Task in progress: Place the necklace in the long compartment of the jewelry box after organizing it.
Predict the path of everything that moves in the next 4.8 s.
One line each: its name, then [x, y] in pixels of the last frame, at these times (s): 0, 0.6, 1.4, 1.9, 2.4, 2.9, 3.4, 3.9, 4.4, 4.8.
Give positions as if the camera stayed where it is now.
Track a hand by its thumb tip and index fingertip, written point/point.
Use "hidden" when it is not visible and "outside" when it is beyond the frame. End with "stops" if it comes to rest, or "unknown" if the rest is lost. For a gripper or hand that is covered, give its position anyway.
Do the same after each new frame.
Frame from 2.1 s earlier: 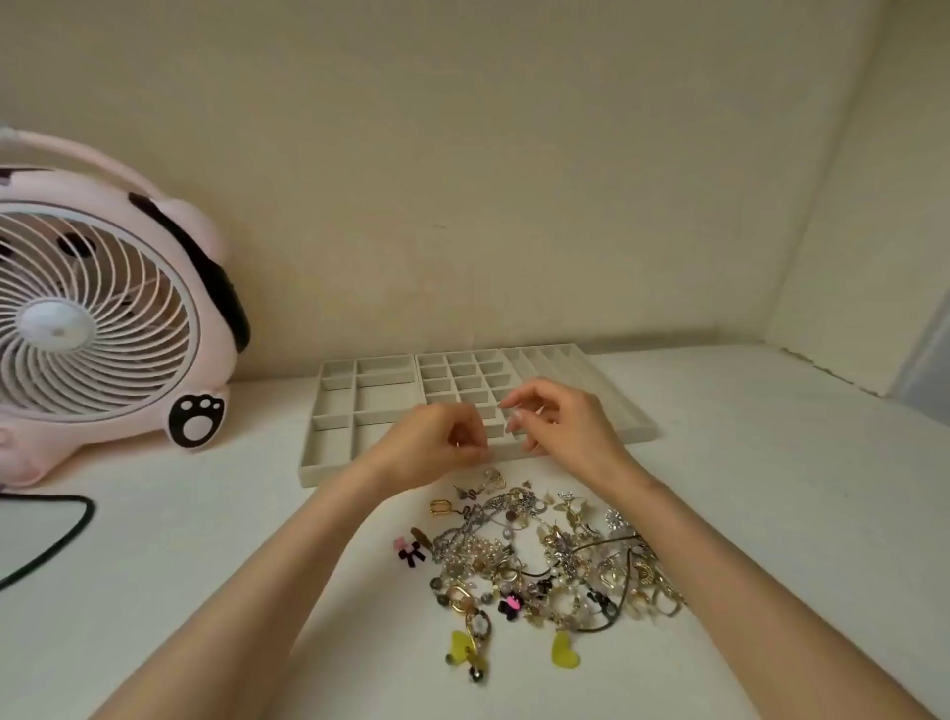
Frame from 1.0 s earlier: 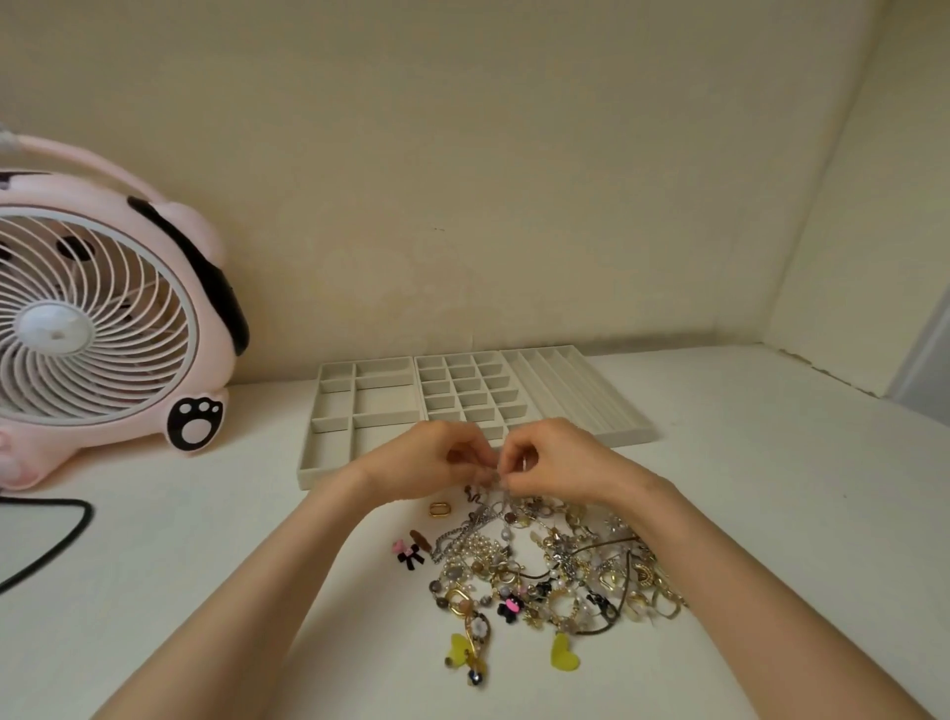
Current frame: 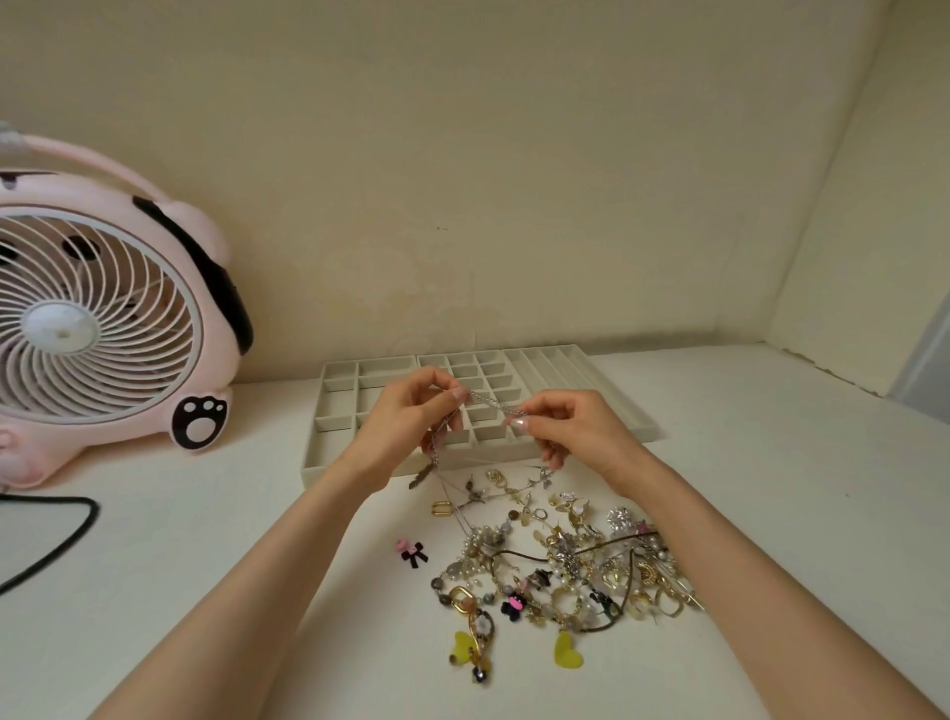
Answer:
silver chain necklace: [487, 404] [509, 402] [513, 450] [492, 461] [488, 440] [487, 435] [474, 457] [480, 447] [507, 418] [518, 445]
left hand: [467, 389]/[467, 401] [475, 428]/[468, 441] [474, 434]/[479, 443] [470, 429]/[478, 425] [472, 429]/[481, 414] [463, 446]/[470, 436] [446, 398]/[458, 400] [432, 392]/[441, 387] [434, 400]/[443, 396] [469, 440]/[470, 439]
right hand: [511, 426]/[507, 421] [550, 384]/[534, 382] [537, 406]/[535, 413] [501, 432]/[499, 430] [496, 443]/[488, 437] [504, 418]/[495, 412] [541, 489]/[532, 477] [542, 447]/[546, 443] [559, 386]/[565, 386] [542, 391]/[546, 390]

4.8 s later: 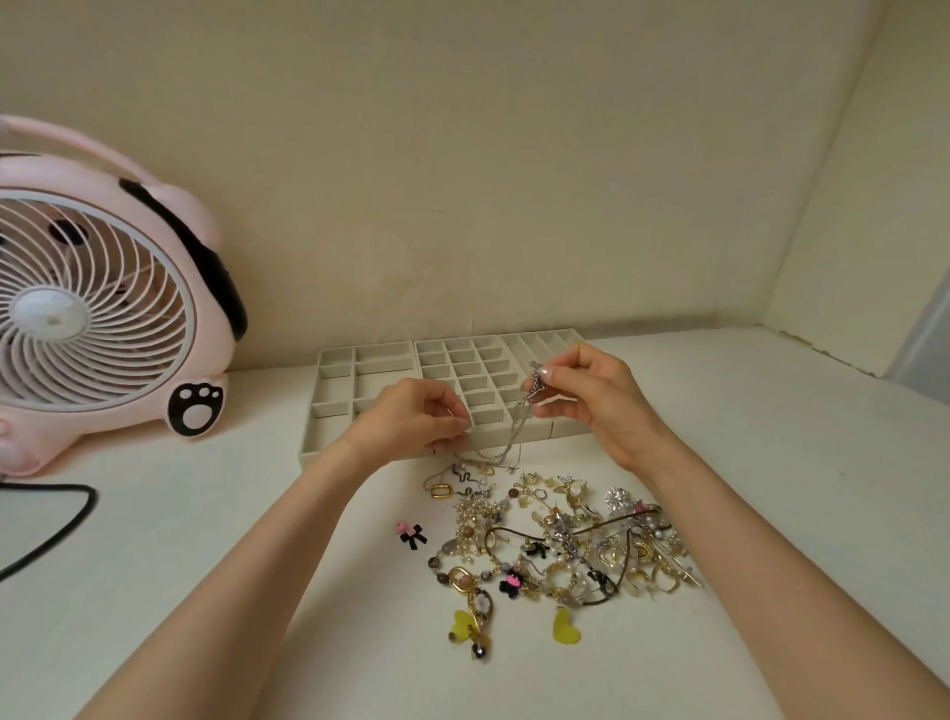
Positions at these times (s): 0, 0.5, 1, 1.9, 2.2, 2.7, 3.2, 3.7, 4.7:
silver chain necklace: [515, 428] [514, 430] [500, 418] [513, 369] [503, 357] [511, 332] [496, 409] [505, 416] [467, 367]
left hand: [467, 423]/[468, 423] [510, 412]/[515, 398] [481, 383]/[489, 386] [487, 300]/[466, 310] [464, 281]/[449, 267] [439, 291]/[435, 274] [444, 382]/[465, 374] [516, 461]/[514, 448] [360, 326]/[362, 321]
right hand: [540, 373]/[543, 372] [513, 388]/[509, 371] [521, 400]/[509, 371] [503, 392]/[490, 376] [514, 395]/[501, 384] [538, 362]/[517, 397] [544, 361]/[519, 408] [524, 363]/[489, 361] [531, 400]/[534, 395]

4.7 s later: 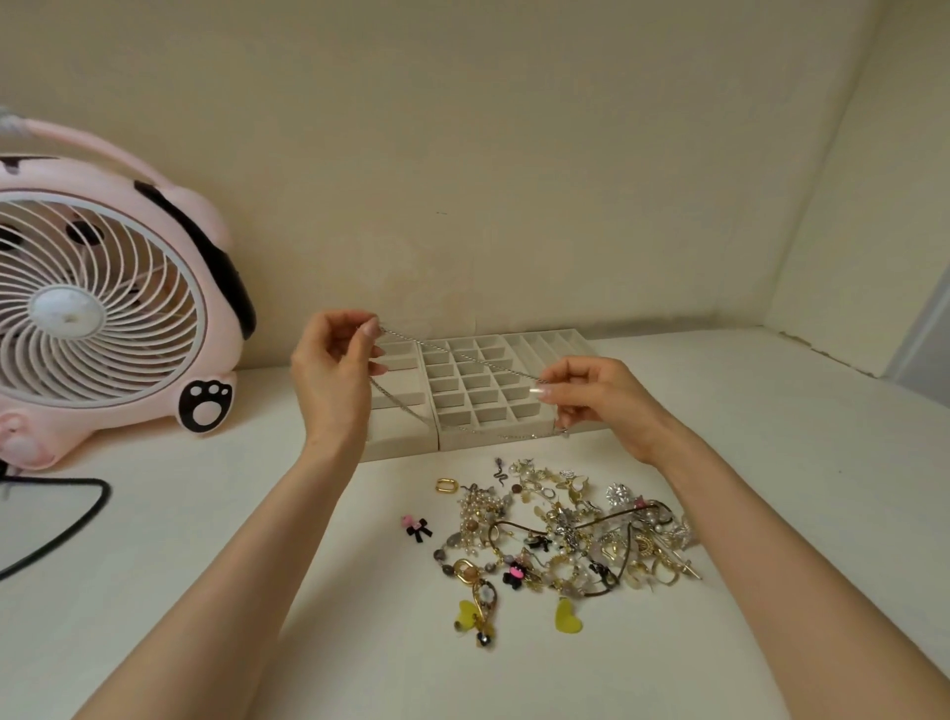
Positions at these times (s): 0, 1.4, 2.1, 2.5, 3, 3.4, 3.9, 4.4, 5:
silver chain necklace: [472, 364] [552, 353] [546, 363] stops
small pearl necklace: [481, 514] [481, 514] [481, 514] [481, 514] [481, 514] [479, 508] [481, 432] [480, 415] [501, 406]
left hand: [367, 324]/[370, 319] [510, 309]/[516, 302] [502, 321]/[515, 322] [502, 353]/[512, 354] [502, 461]/[491, 450] [487, 487]/[480, 478] [481, 408]/[477, 415] [477, 396]/[465, 406] [487, 392]/[495, 412]
right hand: [534, 397]/[537, 392] [583, 383]/[578, 368] [575, 390]/[557, 385] [557, 400]/[545, 395] [496, 471]/[493, 466] [496, 478]/[489, 475] [492, 442]/[495, 439] [529, 383]/[532, 386] [531, 367]/[535, 370]

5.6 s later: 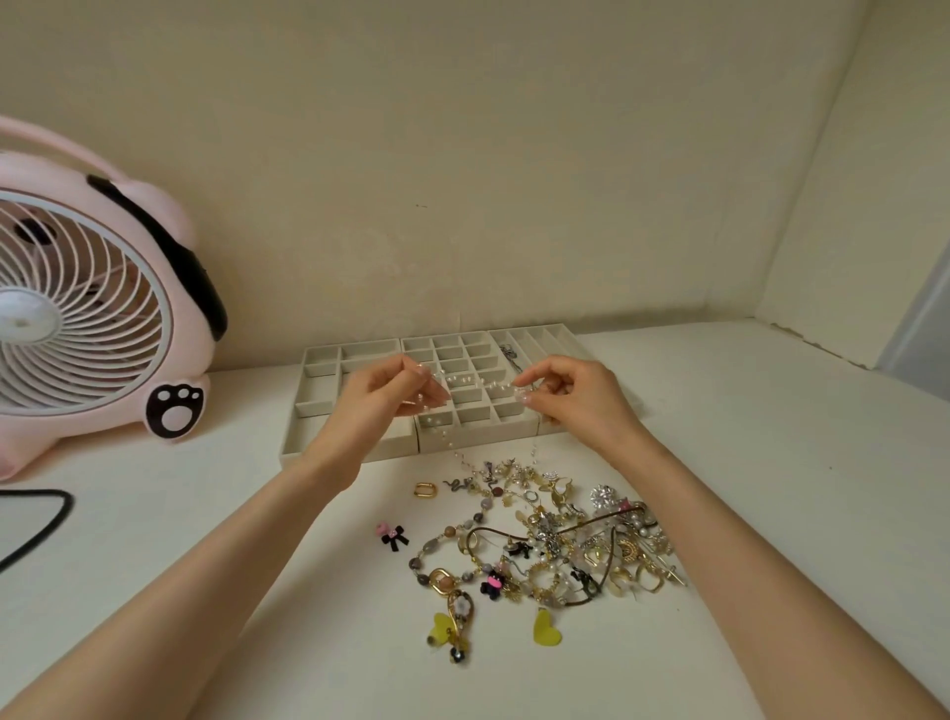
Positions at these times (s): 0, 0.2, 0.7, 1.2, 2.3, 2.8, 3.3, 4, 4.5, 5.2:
small pearl necklace: [475, 393] [477, 415] [507, 430] [495, 420] [544, 340] [563, 345] [561, 364] [560, 385] stops
left hand: [424, 368]/[440, 392] [432, 391]/[426, 430] [504, 418]/[492, 387] [502, 393]/[497, 406] [494, 276]/[491, 284] [530, 313]/[523, 320] [524, 319]/[518, 323] [512, 383]/[513, 380] [503, 421]/[500, 414] [576, 501]/[571, 500]
right hand: [519, 397]/[514, 385] [530, 393]/[524, 386] [500, 394]/[504, 381] [508, 390]/[498, 371] [570, 392]/[568, 380] [584, 395]/[577, 378] [582, 385]/[564, 378] [525, 417]/[514, 416] [508, 437]/[504, 433] [596, 531]/[594, 517]

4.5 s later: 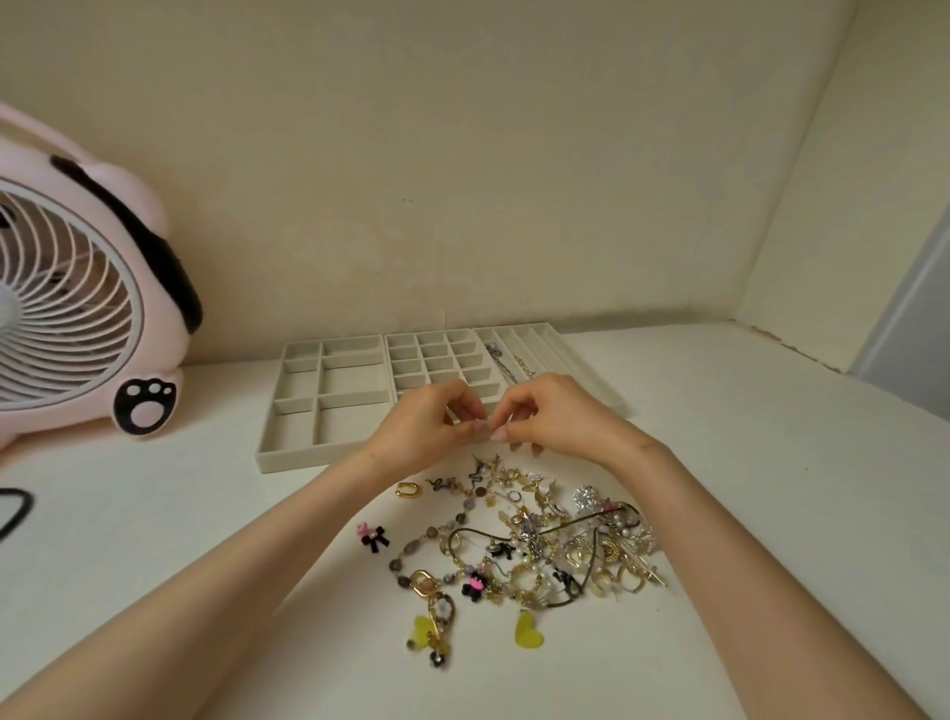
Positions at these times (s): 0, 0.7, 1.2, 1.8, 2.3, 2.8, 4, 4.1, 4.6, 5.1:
dark cord necklace: [539, 549] [538, 547] [547, 535] [539, 536] [544, 535] [554, 514] [598, 490] [599, 491] [584, 510] [565, 524]
thin silver pendant necklace: [528, 530] [530, 533] [529, 515] [525, 467] [528, 503] [530, 511] hidden hidden [538, 486] [536, 464]
left hand: [488, 420]/[485, 413] [559, 502]/[554, 501] [533, 517]/[537, 497] [512, 420]/[515, 412] [510, 466]/[502, 455] [505, 500]/[517, 490] [570, 519]/[562, 496] [568, 536]/[567, 506] [543, 475]/[540, 478] [535, 433]/[529, 440]
right hand: [492, 437]/[489, 432] [579, 532]/[576, 518] [586, 476]/[589, 476] [582, 490]/[583, 488] [623, 513]/[623, 499] [609, 458]/[619, 456] [616, 404]/[616, 390] [614, 405]/[615, 391] [597, 448]/[591, 442] [557, 495]/[553, 484]

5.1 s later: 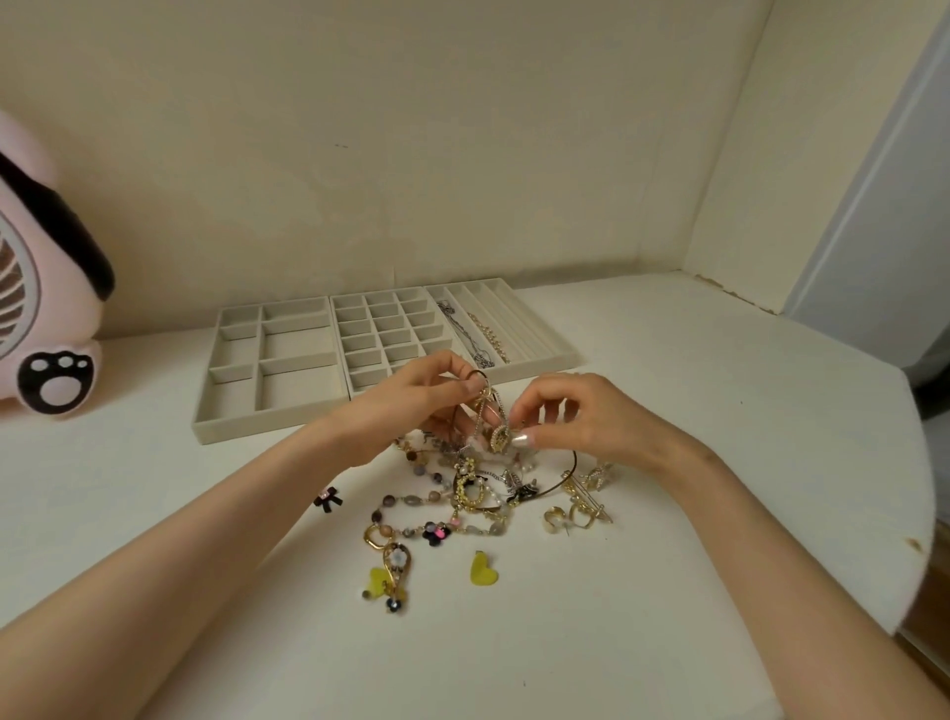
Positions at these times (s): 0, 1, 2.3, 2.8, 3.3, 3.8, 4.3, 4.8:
dark cord necklace: [512, 463] [477, 456] [514, 465] stops
thin silver pendant necklace: [487, 413] hidden [461, 419] [437, 366] [462, 358] [463, 362] [506, 396] [527, 392]
left hand: [486, 383]/[481, 390] [485, 381]/[496, 384] [479, 378]/[476, 380] [439, 299]/[432, 309] [415, 291]/[403, 301] [406, 302]/[401, 302] [450, 381]/[445, 381] [535, 374]/[524, 328]
right hand: [509, 442]/[506, 432] [457, 459]/[466, 438] [469, 434]/[475, 431] [500, 400]/[490, 392] [548, 341]/[530, 382] [556, 345]/[545, 351] [561, 350]/[555, 328] [538, 366]/[534, 345]

